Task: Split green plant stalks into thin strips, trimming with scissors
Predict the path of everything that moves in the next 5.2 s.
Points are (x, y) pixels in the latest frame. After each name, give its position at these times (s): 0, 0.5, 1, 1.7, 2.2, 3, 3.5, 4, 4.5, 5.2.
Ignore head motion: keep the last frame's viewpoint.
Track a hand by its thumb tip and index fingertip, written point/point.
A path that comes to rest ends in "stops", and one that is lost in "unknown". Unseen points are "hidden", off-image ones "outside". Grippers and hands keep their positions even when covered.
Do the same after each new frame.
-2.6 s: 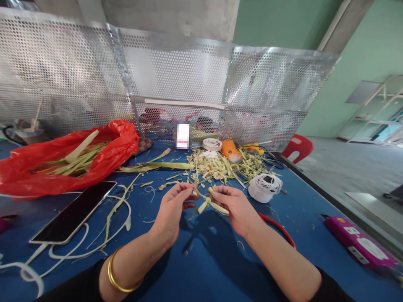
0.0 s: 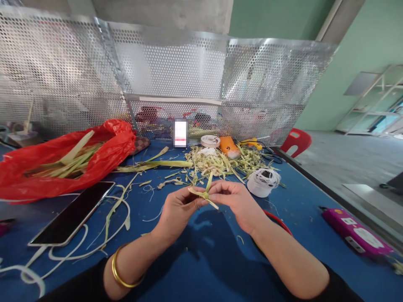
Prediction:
woven green leaf-strip figure: (205, 195) (208, 198) (207, 200) (203, 202) (201, 198) (203, 203) stops
left hand: (210, 200)/(207, 193) (211, 203)/(210, 197) (208, 201)/(208, 202) (206, 201)/(203, 207) (204, 198)/(201, 202) (205, 196)/(206, 201) (204, 196)/(205, 201) (206, 199)/(207, 202) (207, 198)/(206, 207) (205, 197)/(208, 205)
right hand: (208, 196)/(210, 197) (210, 199)/(216, 201) (207, 202)/(213, 199) (204, 204)/(204, 197) (205, 199)/(205, 190) (211, 196)/(207, 202) (209, 197)/(202, 194) (211, 198)/(208, 202) (210, 199)/(205, 201) (211, 196)/(209, 202)

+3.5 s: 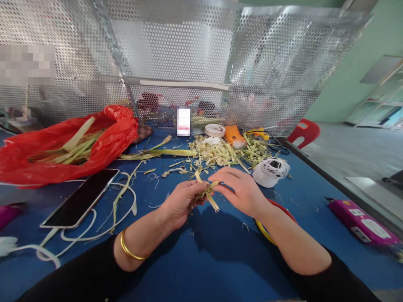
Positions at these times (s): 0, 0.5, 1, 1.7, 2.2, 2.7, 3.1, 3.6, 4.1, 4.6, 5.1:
woven green leaf-strip figure: (208, 191) (210, 194) (209, 194) (210, 192) (207, 191) (208, 193) (207, 192) (199, 181) (204, 182) (196, 174) (205, 191)
left hand: (210, 185)/(211, 189) (212, 187)/(213, 191) (213, 187)/(212, 195) (211, 185)/(214, 193) (211, 186)/(212, 194) (212, 190)/(213, 196) (212, 187)/(212, 195) (203, 177)/(205, 183) (210, 180)/(213, 186) (201, 170)/(202, 178) (210, 190)/(206, 200)
right hand: (215, 186)/(208, 183) (217, 186)/(214, 191) (217, 187)/(211, 190) (217, 184)/(215, 190) (214, 187)/(210, 188) (216, 188)/(212, 191) (216, 187)/(211, 190) (228, 182)/(225, 182) (222, 179)/(222, 183) (215, 180)/(215, 184) (215, 185)/(214, 190)

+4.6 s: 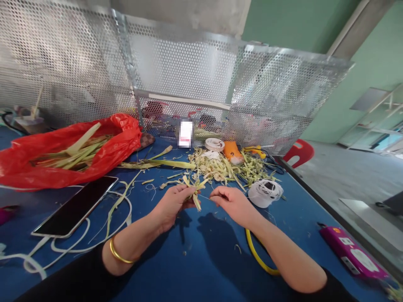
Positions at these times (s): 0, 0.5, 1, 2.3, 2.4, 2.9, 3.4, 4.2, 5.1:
woven green leaf-strip figure: (195, 190) (202, 207) (204, 201) (207, 213) (205, 205) (198, 197) (198, 196) (200, 194) (200, 201)
left hand: (200, 187)/(200, 194) (206, 207)/(202, 217) (208, 200)/(210, 207) (209, 212)/(210, 220) (207, 203)/(208, 211) (199, 196)/(200, 203) (200, 200)/(198, 210) (202, 195)/(203, 196) (202, 201)/(202, 202)
right hand: (212, 197)/(212, 202) (212, 202)/(211, 208) (207, 200)/(212, 207) (214, 195)/(216, 201) (211, 198)/(214, 203) (209, 201)/(208, 208) (207, 208)/(207, 217) (210, 205)/(209, 211) (209, 203)/(208, 210)

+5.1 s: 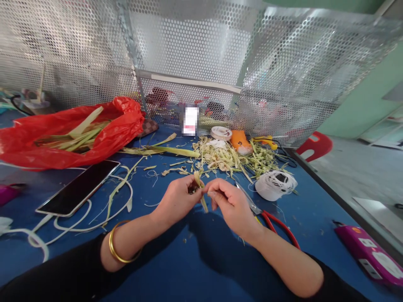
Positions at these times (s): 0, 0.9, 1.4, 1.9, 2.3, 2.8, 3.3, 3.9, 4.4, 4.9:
woven green leaf-strip figure: (201, 190) (201, 187) (202, 191) (209, 207) (203, 220) stops
left hand: (204, 189)/(204, 191) (208, 186)/(208, 188) (204, 189)/(204, 193) (199, 205)/(202, 204) (201, 226)/(203, 219) (199, 203)/(192, 209) (210, 214)/(208, 209) (210, 205)/(207, 206) (209, 214)/(210, 216) (213, 205)/(208, 209)
right hand: (211, 192)/(210, 199) (212, 190)/(210, 198) (210, 193)/(210, 200) (211, 193)/(209, 198) (209, 209)/(205, 215) (210, 211)/(204, 215) (208, 211)/(212, 215) (212, 206)/(213, 212) (209, 197)/(209, 200) (209, 211)/(214, 213)

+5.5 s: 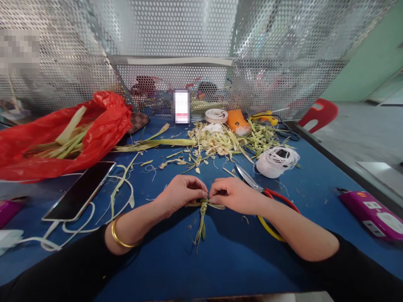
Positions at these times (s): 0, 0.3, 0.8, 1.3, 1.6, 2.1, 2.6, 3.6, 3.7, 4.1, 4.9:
left hand: (208, 194)/(207, 194) (205, 194)/(205, 194) (200, 191)/(200, 193) (203, 189)/(202, 194) (203, 188)/(204, 192) (203, 191)/(202, 198) (200, 192)/(198, 195) (207, 186)/(203, 190) (208, 186)/(203, 189) (206, 188)/(203, 191) (210, 194)/(205, 199)
right hand: (212, 199)/(212, 201) (213, 189)/(204, 186) (213, 191)/(204, 186) (211, 191)/(207, 193) (209, 189)/(210, 191) (227, 185)/(227, 190) (214, 188)/(219, 192) (208, 187)/(213, 193) (208, 189)/(213, 193) (208, 192)/(214, 197) (207, 191)/(210, 196)

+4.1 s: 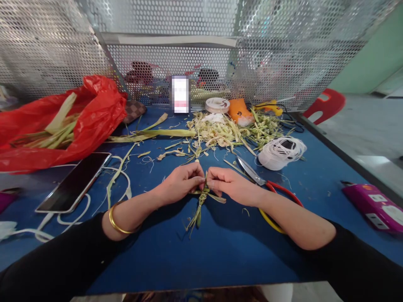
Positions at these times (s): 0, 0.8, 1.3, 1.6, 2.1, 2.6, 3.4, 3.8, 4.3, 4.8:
woven green leaf-strip figure: (203, 196) (201, 203) (203, 202) (203, 198) (203, 196) (204, 196) (205, 191) (204, 191) (198, 187) (203, 192)
left hand: (206, 180)/(202, 183) (209, 187)/(204, 191) (211, 185)/(207, 191) (208, 179)/(206, 185) (208, 182)/(204, 182) (199, 183)/(201, 184) (204, 180)/(207, 180) (203, 179)/(207, 179) (190, 169)/(190, 174) (200, 164)/(202, 173)
right hand: (208, 184)/(214, 189) (206, 184)/(210, 189) (209, 171)/(209, 179) (209, 180)/(212, 183) (209, 188)/(212, 192) (211, 182)/(202, 181) (212, 181)/(203, 181) (212, 178)/(211, 182) (221, 184)/(222, 192) (208, 183)/(213, 186)

